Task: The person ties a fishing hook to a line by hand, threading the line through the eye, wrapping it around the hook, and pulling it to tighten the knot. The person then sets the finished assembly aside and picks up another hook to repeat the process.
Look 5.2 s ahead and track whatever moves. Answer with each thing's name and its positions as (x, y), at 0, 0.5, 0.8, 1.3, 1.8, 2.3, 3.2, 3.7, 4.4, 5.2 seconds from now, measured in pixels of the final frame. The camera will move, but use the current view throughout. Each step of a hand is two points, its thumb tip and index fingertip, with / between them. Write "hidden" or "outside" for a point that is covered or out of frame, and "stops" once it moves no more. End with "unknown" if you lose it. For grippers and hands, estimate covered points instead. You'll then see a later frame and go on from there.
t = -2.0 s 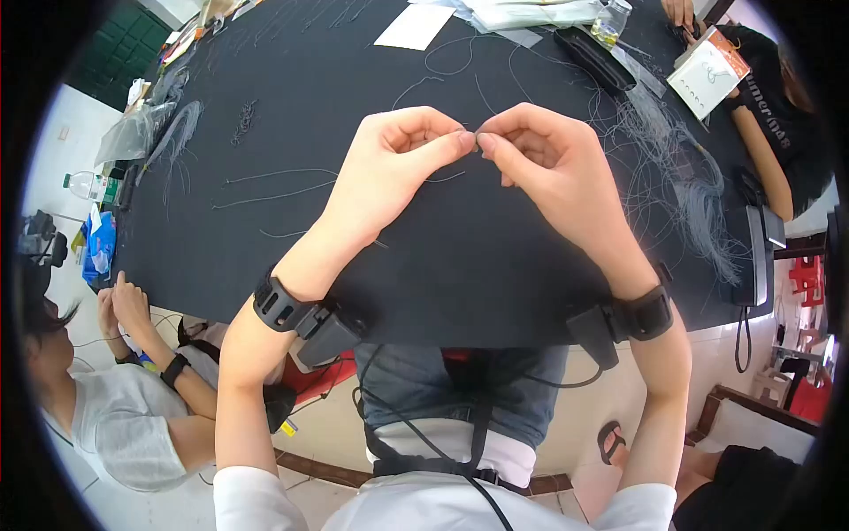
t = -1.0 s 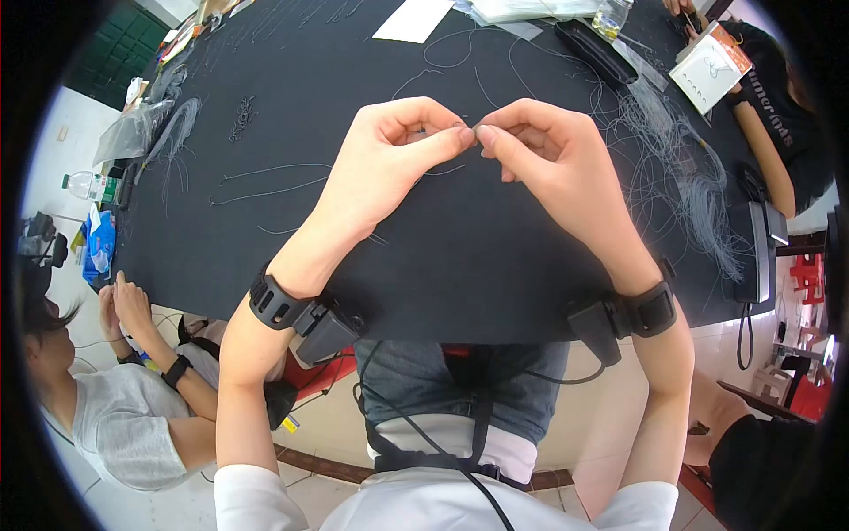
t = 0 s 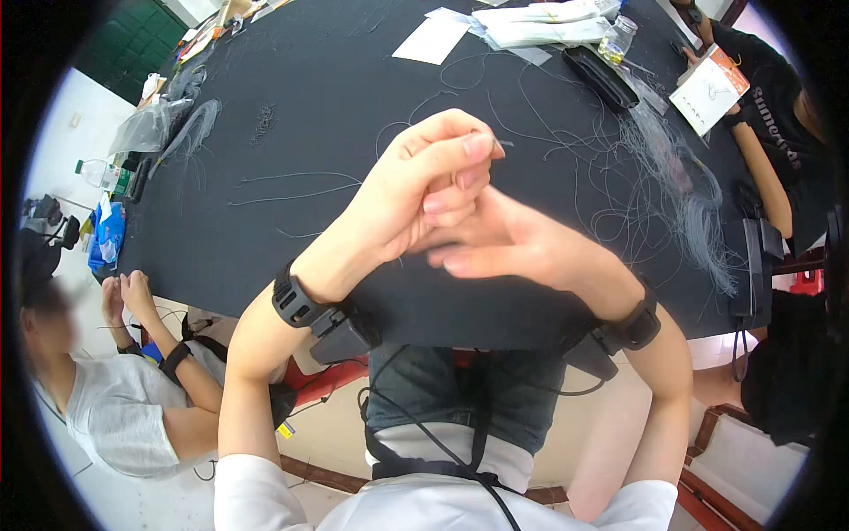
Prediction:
small metal fishing hook: (500, 142) (465, 117) (448, 106) (425, 91) (398, 86) (391, 99) (478, 135) (505, 203) (506, 209) (498, 190)
thin gray fishing line: (385, 130) (423, 155) (443, 170) (458, 140) (454, 140) (455, 145) (482, 198) (499, 250) (505, 254) (505, 246)
left hand: (477, 134)/(490, 149) (456, 101)/(483, 110) (414, 73)/(435, 77) (418, 87)/(422, 91) (391, 84)/(391, 90) (384, 100)/(379, 105) (459, 133)/(468, 129) (481, 200)/(494, 190) (479, 205)/(500, 195) (473, 188)/(491, 182)
right hand: (453, 260)/(420, 187) (420, 265)/(402, 258) (467, 190)/(447, 219) (621, 90)/(599, 88) (571, 100)/(566, 84) (566, 102)/(537, 106) (534, 158)/(518, 182) (539, 200)/(526, 220) (535, 215)/(525, 236) (525, 201)/(514, 227)

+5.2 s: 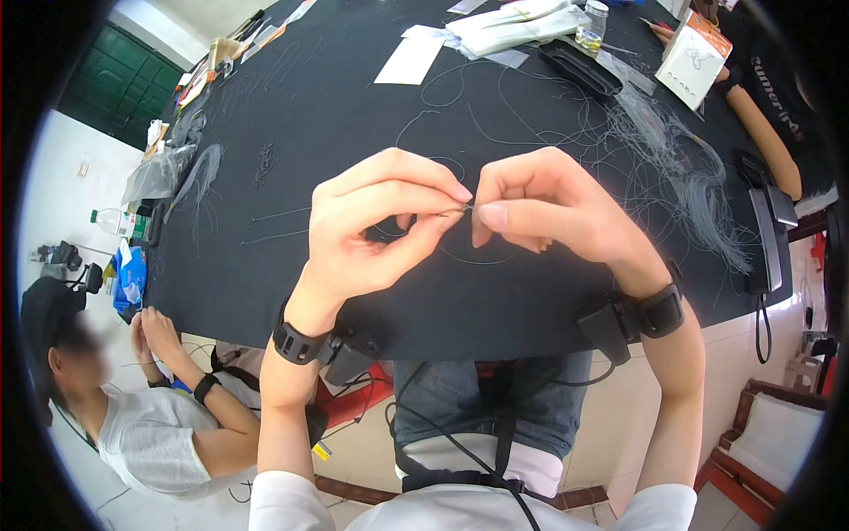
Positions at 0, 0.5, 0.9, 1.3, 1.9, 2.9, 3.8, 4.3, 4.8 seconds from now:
small metal fishing hook: (466, 208) (451, 173) (467, 201) (469, 203) (457, 178) (456, 172) hidden hidden (485, 201)
thin gray fishing line: (478, 263) (476, 251) (490, 229) (489, 230) (470, 238) (486, 263) (493, 264) (497, 262) (506, 271)
left hand: (443, 210)/(455, 203) (435, 183)/(440, 176) (448, 205)/(459, 201) (450, 208)/(458, 202) (440, 181)/(448, 177) (444, 180)/(447, 174) (456, 199)/(464, 196) (459, 204)/(465, 200) (469, 210)/(470, 200)
right hand: (487, 218)/(486, 243) (466, 209)/(473, 223) (481, 188)/(488, 202) (475, 172)/(483, 185) (463, 208)/(473, 214) (457, 194)/(462, 207) (473, 199)/(470, 204) (481, 195)/(472, 205) (490, 180)/(468, 187)

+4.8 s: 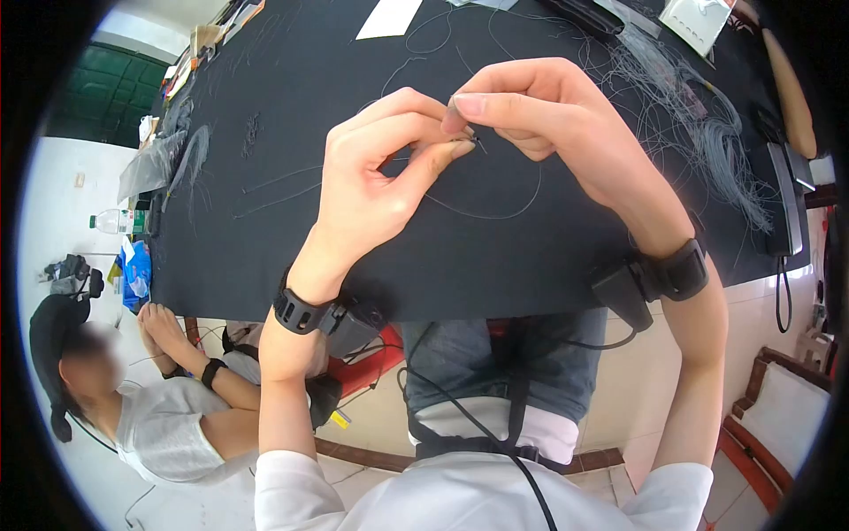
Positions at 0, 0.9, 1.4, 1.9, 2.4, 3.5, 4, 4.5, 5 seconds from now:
small metal fishing hook: (474, 139) (477, 143) (406, 82) (412, 83) (399, 79) (393, 46) (393, 51) (412, 61) (445, 92)
thin gray fishing line: (501, 216) (500, 217) (455, 181) (443, 160) (426, 149) (420, 115) (443, 106) (475, 100) (518, 80)
left hand: (456, 150)/(455, 140) (460, 151)/(464, 142) (398, 92)/(403, 91) (404, 93)/(406, 91) (394, 85)/(401, 83) (387, 50)/(394, 49) (383, 53)/(394, 52) (387, 61)/(404, 62) (430, 90)/(443, 95)
right hand: (471, 110)/(450, 123) (487, 85)/(468, 107) (482, 104)/(474, 131) (484, 60)/(460, 84) (490, 46)/(471, 69) (491, 54)/(474, 72) (531, 22)/(504, 35) (567, 22)/(545, 27) (627, 7)/(608, 5)

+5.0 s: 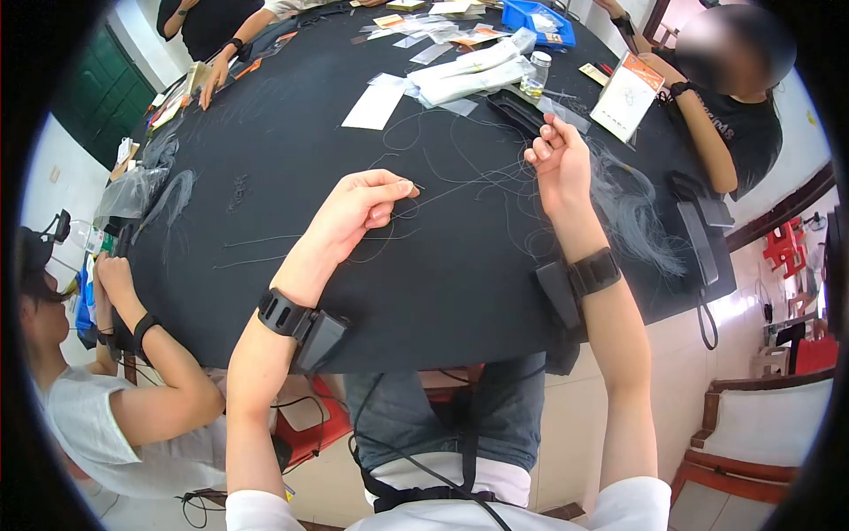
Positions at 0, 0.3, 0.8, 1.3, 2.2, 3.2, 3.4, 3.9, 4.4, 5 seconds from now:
small metal fishing hook: (418, 189) (419, 192) (418, 194) (417, 194) (426, 187) (430, 195) (429, 196) (428, 196) (419, 181) (434, 203)
thin gray fishing line: (471, 182) (475, 182) (476, 183) (472, 186) (434, 235) (437, 235) (436, 235) (436, 235) (438, 228) (454, 224)
left hand: (407, 186)/(415, 191) (409, 189)/(415, 192) (408, 189)/(416, 192) (410, 190)/(416, 194) (415, 188)/(420, 188) (421, 195)/(427, 194) (420, 197)/(425, 197) (420, 197)/(425, 198) (410, 184)/(415, 182) (419, 209)/(425, 202)
right hand: (560, 119)/(545, 117) (571, 117)/(558, 114) (580, 115)/(566, 112) (579, 116)/(565, 112) (438, 193)/(437, 192) (441, 194)/(440, 195) (441, 196)/(441, 197) (441, 198)/(440, 199) (463, 165)/(447, 174) (447, 191)/(434, 198)

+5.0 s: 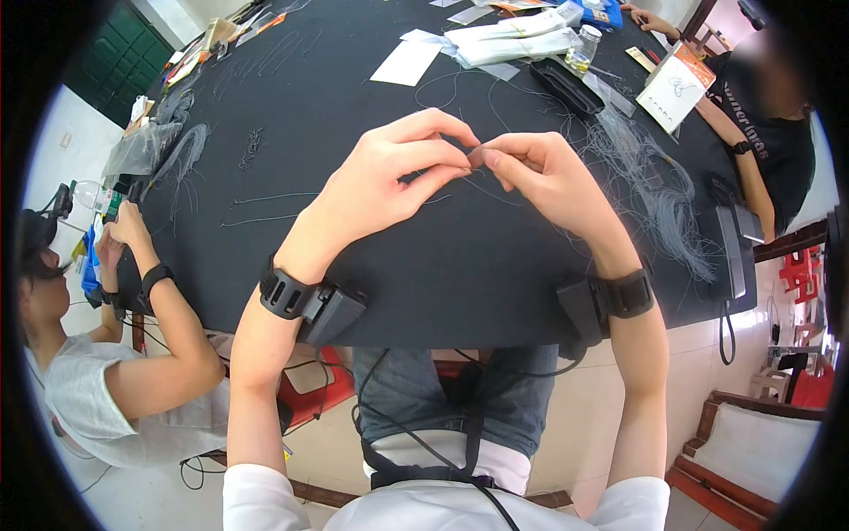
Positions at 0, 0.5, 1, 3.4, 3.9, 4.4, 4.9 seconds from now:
small metal fishing hook: (474, 169) (474, 171) (475, 157) (480, 167) (480, 166) (470, 146) (448, 125)
thin gray fishing line: (494, 195) (491, 197) (493, 190) (485, 208) (484, 210) (481, 219) (452, 203)
left hand: (456, 173)/(463, 167) (457, 176)/(464, 170) (456, 160)/(463, 152) (458, 169)/(470, 158) (455, 168)/(470, 158) (455, 155)/(461, 150) (441, 134)/(442, 134)
right hand: (488, 157)/(472, 163) (482, 163)/(472, 174) (492, 144)/(483, 147) (490, 160)/(482, 166) (490, 161)/(481, 167) (490, 151)/(480, 160) (467, 163)/(468, 169)

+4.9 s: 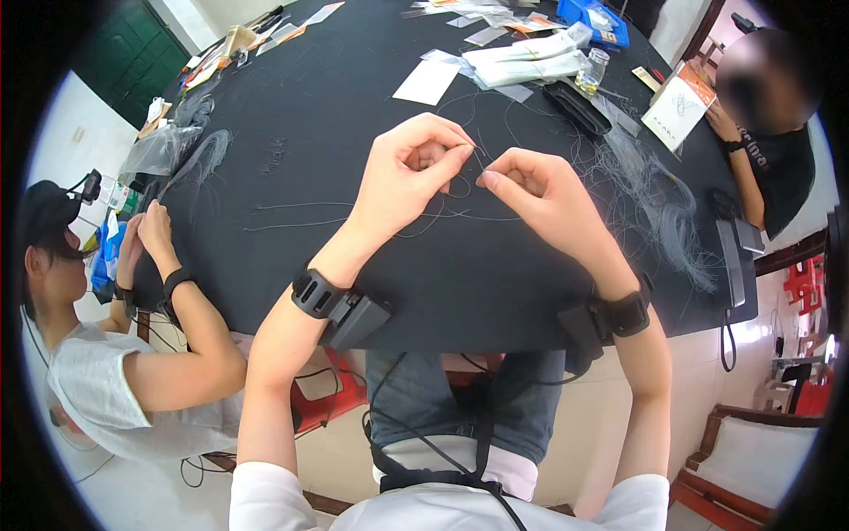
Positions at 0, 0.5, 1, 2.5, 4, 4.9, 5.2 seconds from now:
small metal fishing hook: (474, 146) (478, 159) (495, 186) (477, 160) (496, 185) (512, 208) (515, 211)
thin gray fishing line: (475, 216) (467, 203) (503, 199) (473, 198) (500, 209) (516, 232) (521, 238)
left hand: (468, 154)/(468, 153) (468, 165)/(471, 163) (482, 191)/(483, 188) (472, 164)/(471, 164) (483, 185)/(488, 185) (499, 209)/(501, 202) (498, 211)/(506, 208)
right hand: (490, 181)/(489, 185) (492, 191)/(504, 191) (518, 176)/(522, 180) (491, 194)/(503, 198) (510, 184)/(516, 194) (512, 187)/(503, 200) (517, 173)/(504, 194)

